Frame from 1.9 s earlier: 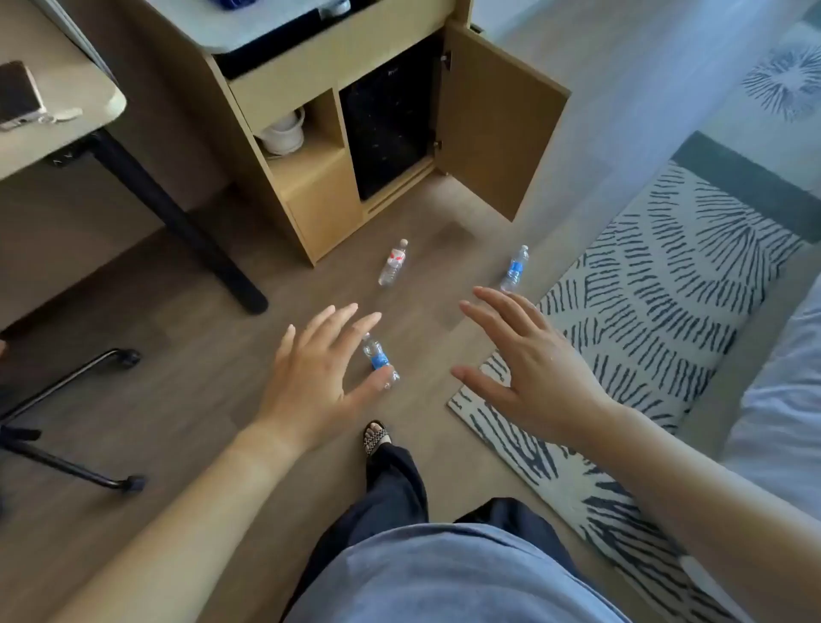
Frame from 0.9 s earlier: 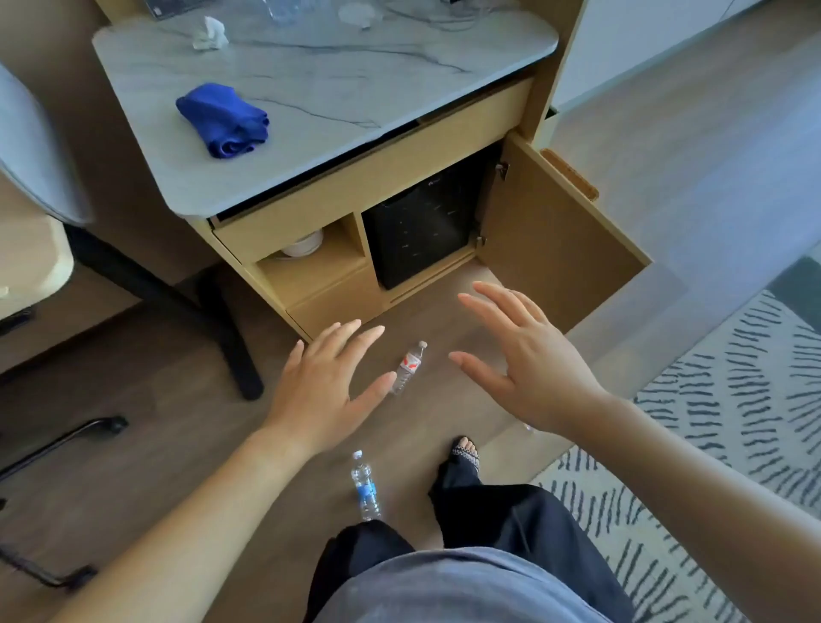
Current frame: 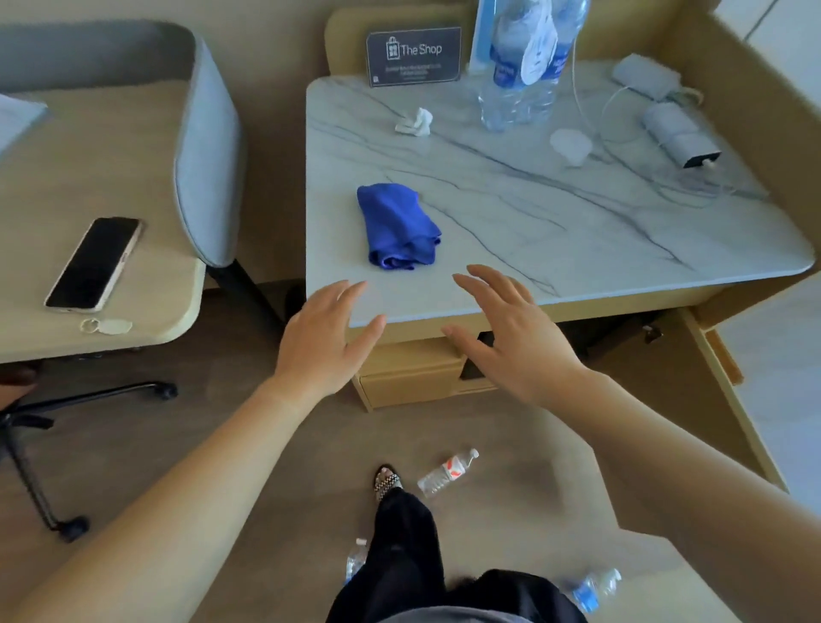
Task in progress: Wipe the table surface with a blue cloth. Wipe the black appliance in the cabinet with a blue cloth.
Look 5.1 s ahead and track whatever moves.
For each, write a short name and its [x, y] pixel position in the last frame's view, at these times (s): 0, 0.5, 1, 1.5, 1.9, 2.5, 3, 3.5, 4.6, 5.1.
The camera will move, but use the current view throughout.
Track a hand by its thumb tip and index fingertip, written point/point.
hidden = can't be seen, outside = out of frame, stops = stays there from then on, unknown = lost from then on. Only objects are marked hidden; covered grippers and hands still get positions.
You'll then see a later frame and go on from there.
blue cloth: [398, 226] [398, 226] [388, 234] [426, 255] [438, 267] [637, 315] [681, 376] [600, 357] [603, 322] [609, 318]
left hand: [381, 313]/[362, 280] [363, 257]/[353, 238] [352, 250]/[344, 232] [353, 253]/[344, 233] [356, 255]/[345, 236] [568, 291]/[546, 272] [653, 352]/[645, 331] [581, 343]/[590, 323] [592, 314]/[592, 303] [593, 315]/[593, 304]
right hand: [445, 322]/[454, 270] [411, 231]/[422, 200] [371, 224]/[377, 194] [390, 235]/[393, 210] [408, 246]/[411, 220] [634, 277]/[633, 253] [689, 343]/[694, 325] [608, 342]/[619, 332] [618, 321]/[631, 314] [626, 319]/[641, 310]

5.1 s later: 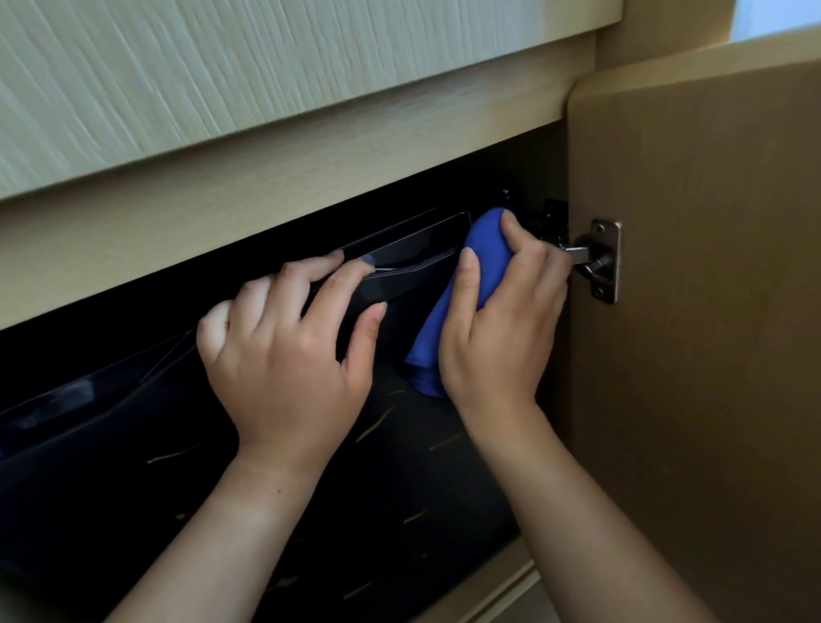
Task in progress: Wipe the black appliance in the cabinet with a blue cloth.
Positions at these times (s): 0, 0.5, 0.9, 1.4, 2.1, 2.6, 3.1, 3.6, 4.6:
blue cloth: [462, 298] [461, 317] [446, 342] [444, 349] [387, 387] [403, 393] [369, 364] [320, 368] [264, 424]
left hand: [369, 288]/[349, 256] [368, 291]/[351, 256] [367, 293]/[352, 253] [309, 331]/[295, 278] [303, 335]/[291, 282] [299, 332]/[288, 279] [259, 342]/[244, 297] [251, 356]/[244, 298] [146, 413]/[139, 361]
right hand: [477, 251]/[510, 216] [467, 286]/[494, 252] [443, 311]/[469, 279] [433, 321]/[449, 278] [382, 358]/[394, 309] [401, 342]/[420, 293] [364, 325]/[383, 281] [308, 325]/[324, 284] [245, 388]/[255, 342]

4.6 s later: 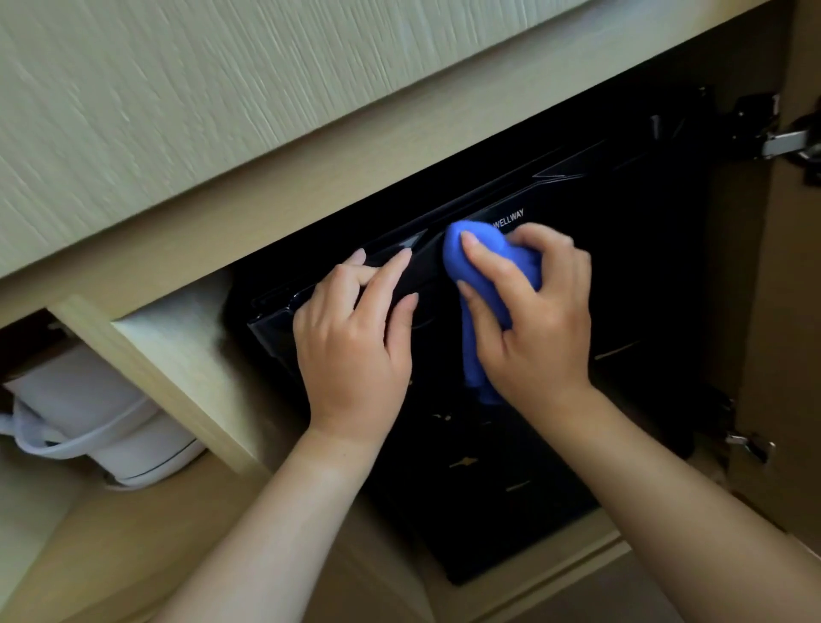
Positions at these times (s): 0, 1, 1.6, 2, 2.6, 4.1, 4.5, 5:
blue cloth: [488, 301] [580, 296] [653, 296] [660, 248] [648, 260] [647, 286] [640, 351] [665, 312]
left hand: [404, 288]/[395, 250] [530, 220]/[516, 175] [587, 190]/[587, 158] [591, 184]/[591, 155] [589, 189]/[591, 158] [593, 205]/[587, 158] [594, 202]/[590, 152] [650, 246]/[663, 197]
right hand: [473, 271]/[480, 234] [572, 271]/[596, 235] [682, 261]/[705, 239] [688, 203]/[712, 173] [678, 219]/[702, 192] [686, 251]/[706, 238] [684, 318]/[704, 304] [699, 280]/[719, 263]

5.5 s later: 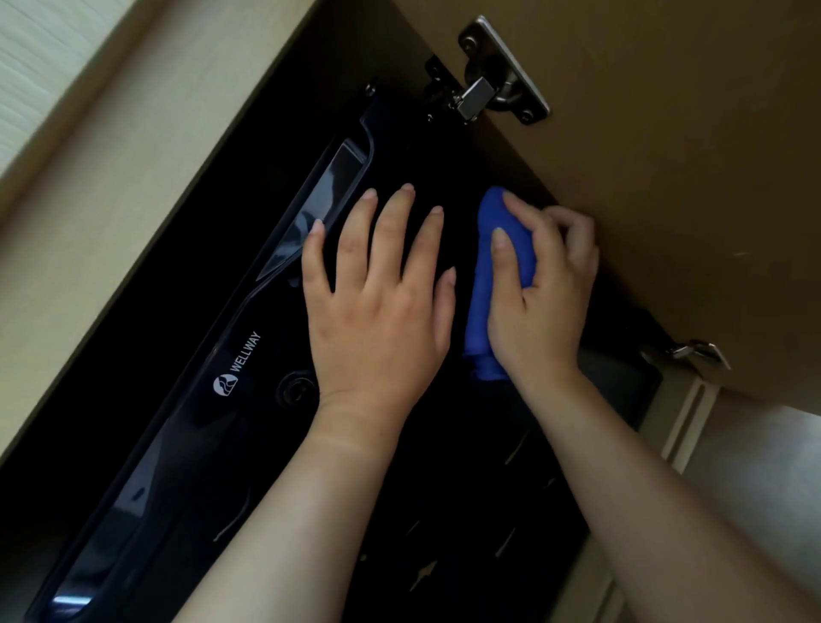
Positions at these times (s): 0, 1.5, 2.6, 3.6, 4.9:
blue cloth: [495, 280] [568, 393] [565, 358] [606, 423] [627, 417]
left hand: [439, 262]/[418, 204] [474, 323]/[470, 280] [487, 321]/[484, 283] [528, 334]/[524, 303] [548, 332]/[522, 304]
right hand: [505, 233]/[510, 198] [581, 351]/[593, 327] [579, 320]/[586, 292] [626, 379]/[639, 360] [651, 374]/[662, 358]

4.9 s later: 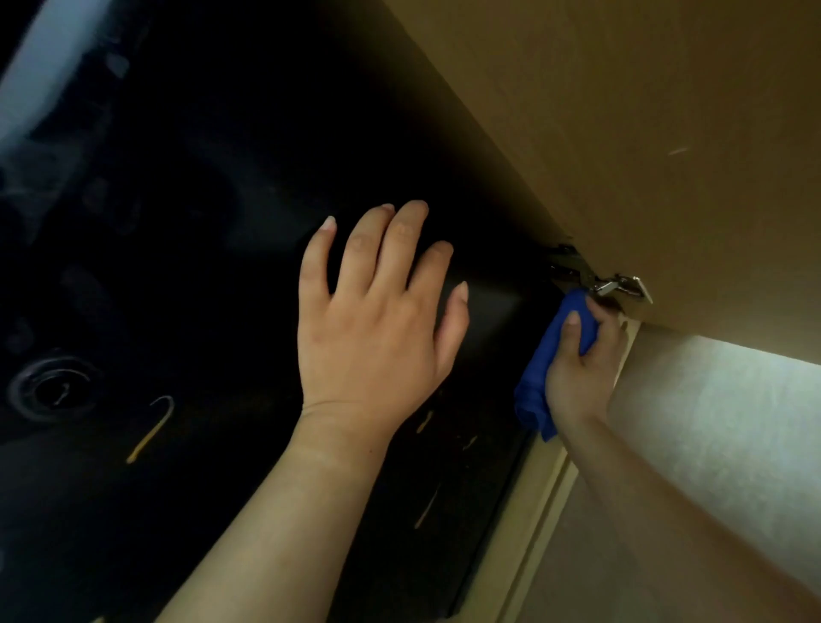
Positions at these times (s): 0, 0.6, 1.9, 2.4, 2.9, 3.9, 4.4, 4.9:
blue cloth: [552, 362] [543, 377] [443, 422] [407, 417] [426, 460] [488, 498] [312, 364] [223, 412]
left hand: [453, 274]/[424, 241] [451, 276]/[426, 245] [107, 415]/[70, 329] [110, 415]/[66, 329] [103, 417]/[66, 331] [296, 442]/[288, 380] [160, 511]/[105, 429] outside
right hand: [576, 314]/[587, 296] [563, 331]/[576, 316] [458, 377]/[478, 348] [421, 370]/[443, 335] [451, 407]/[468, 374] [509, 452]/[527, 430] [272, 320]/[284, 251] [170, 373]/[142, 306]

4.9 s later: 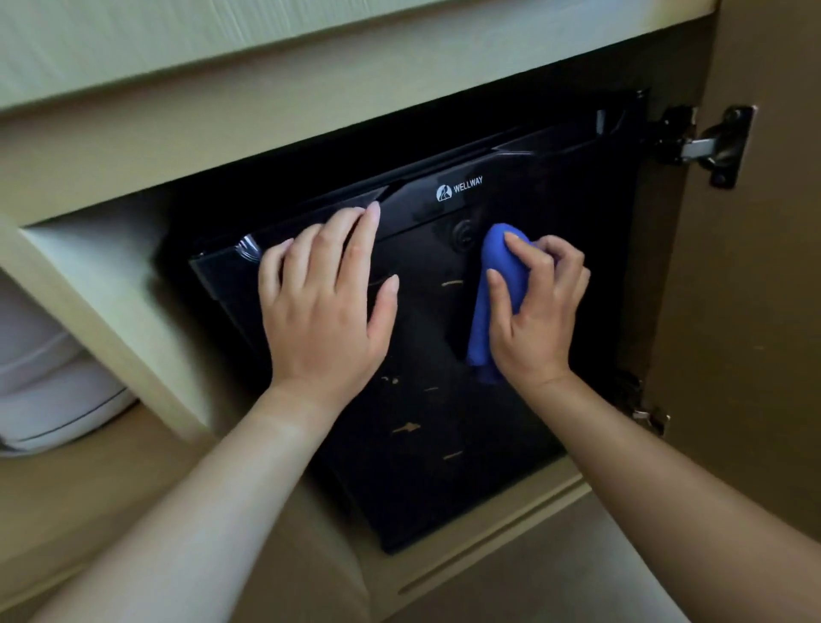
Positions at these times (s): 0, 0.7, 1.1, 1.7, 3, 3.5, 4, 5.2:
blue cloth: [496, 298] [517, 239] [518, 261] [460, 253] [412, 296] [410, 274] [394, 291] [346, 337]
left hand: [381, 267]/[357, 204] [384, 254]/[365, 199] [387, 256]/[368, 198] [347, 246]/[322, 217] [318, 267]/[293, 235] [318, 267]/[293, 236] [317, 345]/[293, 268] [209, 418]/[152, 359]
right hand: [498, 265]/[515, 233] [530, 201]/[547, 174] [515, 227]/[533, 196] [453, 221]/[470, 188] [404, 269]/[414, 236] [397, 245]/[405, 209] [379, 270]/[386, 235] [331, 307]/[333, 277]

